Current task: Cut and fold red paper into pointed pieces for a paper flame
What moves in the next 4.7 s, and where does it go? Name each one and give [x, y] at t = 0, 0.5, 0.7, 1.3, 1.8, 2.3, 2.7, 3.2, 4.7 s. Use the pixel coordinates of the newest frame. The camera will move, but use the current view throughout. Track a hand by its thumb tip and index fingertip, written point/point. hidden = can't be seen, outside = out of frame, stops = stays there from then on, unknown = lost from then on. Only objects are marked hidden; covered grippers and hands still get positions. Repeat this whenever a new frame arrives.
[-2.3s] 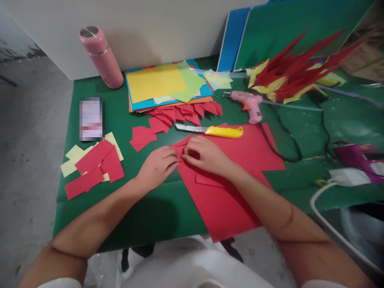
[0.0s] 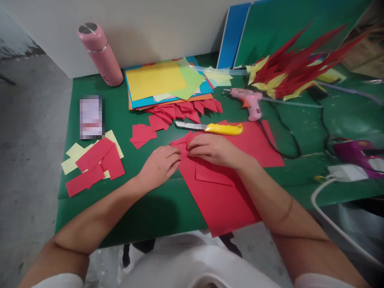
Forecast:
right hand: [191, 153]/[189, 159] [187, 154]/[185, 157] [187, 156]/[185, 158] [185, 156]/[185, 159] [184, 155]/[185, 158] [184, 157]/[185, 159] [184, 155]/[186, 157] [183, 153]/[184, 155] [192, 149]/[186, 148]

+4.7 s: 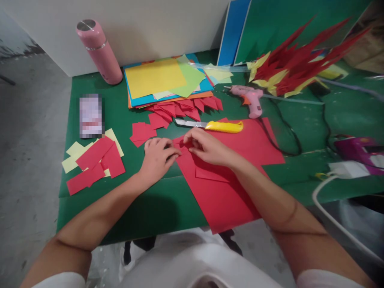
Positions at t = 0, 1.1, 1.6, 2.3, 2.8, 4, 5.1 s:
small folded red paper piece: [181, 149] [183, 150] [179, 148] [179, 148] [178, 148] [181, 159] [183, 162]
left hand: [176, 152]/[180, 154] [179, 152]/[178, 150] [183, 148]/[175, 153] [185, 152]/[179, 154] [186, 153]/[179, 154] [182, 146]/[175, 160] [184, 150]/[176, 152]
right hand: [192, 148]/[186, 146] [183, 151]/[188, 150] [181, 151]/[189, 148] [181, 150]/[188, 150] [179, 157]/[186, 151] [183, 153]/[178, 157] [179, 154]/[185, 156]

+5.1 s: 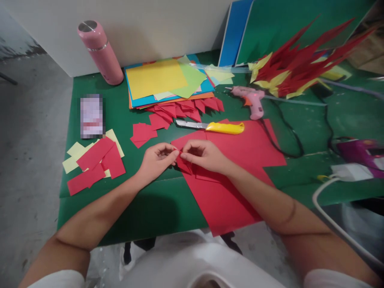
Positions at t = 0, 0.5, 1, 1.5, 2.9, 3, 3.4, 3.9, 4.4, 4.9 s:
left hand: [184, 151]/[176, 153] [178, 149]/[172, 157] [178, 145]/[171, 153] [181, 152]/[171, 156] [177, 149]/[174, 153] [178, 148]/[173, 154] [180, 148]/[175, 153] [181, 150]/[177, 155] [179, 149]/[178, 154] [178, 147]/[173, 158]
right hand: [180, 155]/[185, 157] [178, 158]/[184, 162] [178, 155]/[184, 157] [180, 151]/[182, 152] [182, 155]/[176, 156] [181, 156]/[175, 156] [181, 148]/[182, 152] [181, 153]/[183, 154] [181, 152]/[184, 154] [180, 156]/[183, 157]

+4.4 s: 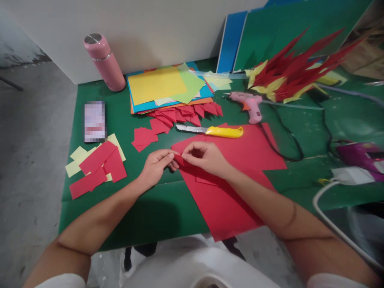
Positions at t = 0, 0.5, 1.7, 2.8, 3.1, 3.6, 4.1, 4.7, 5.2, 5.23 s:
right hand: [182, 156]/[184, 158] [180, 160]/[183, 161] [180, 157]/[183, 158] [183, 156]/[183, 154] [181, 156]/[185, 157] [179, 159]/[184, 159] [183, 156]/[187, 157] [190, 151]/[192, 155] [186, 151]/[189, 153] [186, 151]/[188, 153]

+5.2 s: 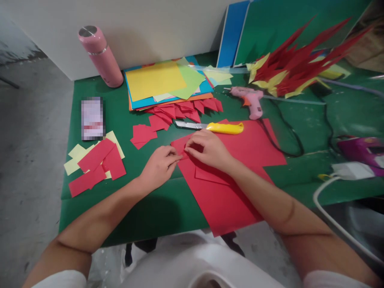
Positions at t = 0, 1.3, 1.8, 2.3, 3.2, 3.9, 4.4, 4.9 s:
right hand: [185, 148]/[188, 150] [187, 155]/[184, 159] [189, 155]/[184, 157] [187, 155]/[183, 156] [183, 157]/[183, 159] [183, 155]/[186, 157] [182, 153]/[183, 155] [183, 151]/[182, 154]

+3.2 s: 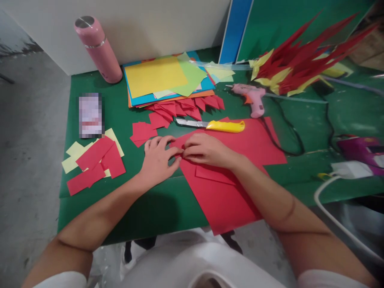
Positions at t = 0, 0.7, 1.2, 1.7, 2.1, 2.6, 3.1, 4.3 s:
left hand: [178, 156]/[181, 152] [179, 155]/[180, 153] [181, 155]/[179, 156] [179, 154]/[179, 156] [182, 158]/[183, 161] [183, 158]/[183, 159] [182, 156]/[181, 153] [184, 147]/[174, 153]
right hand: [184, 155]/[183, 158] [183, 153]/[186, 155] [183, 151]/[183, 153] [183, 150]/[183, 153] [188, 146]/[183, 150] [197, 142]/[184, 146] [187, 149]/[186, 150] [183, 144]/[184, 149]

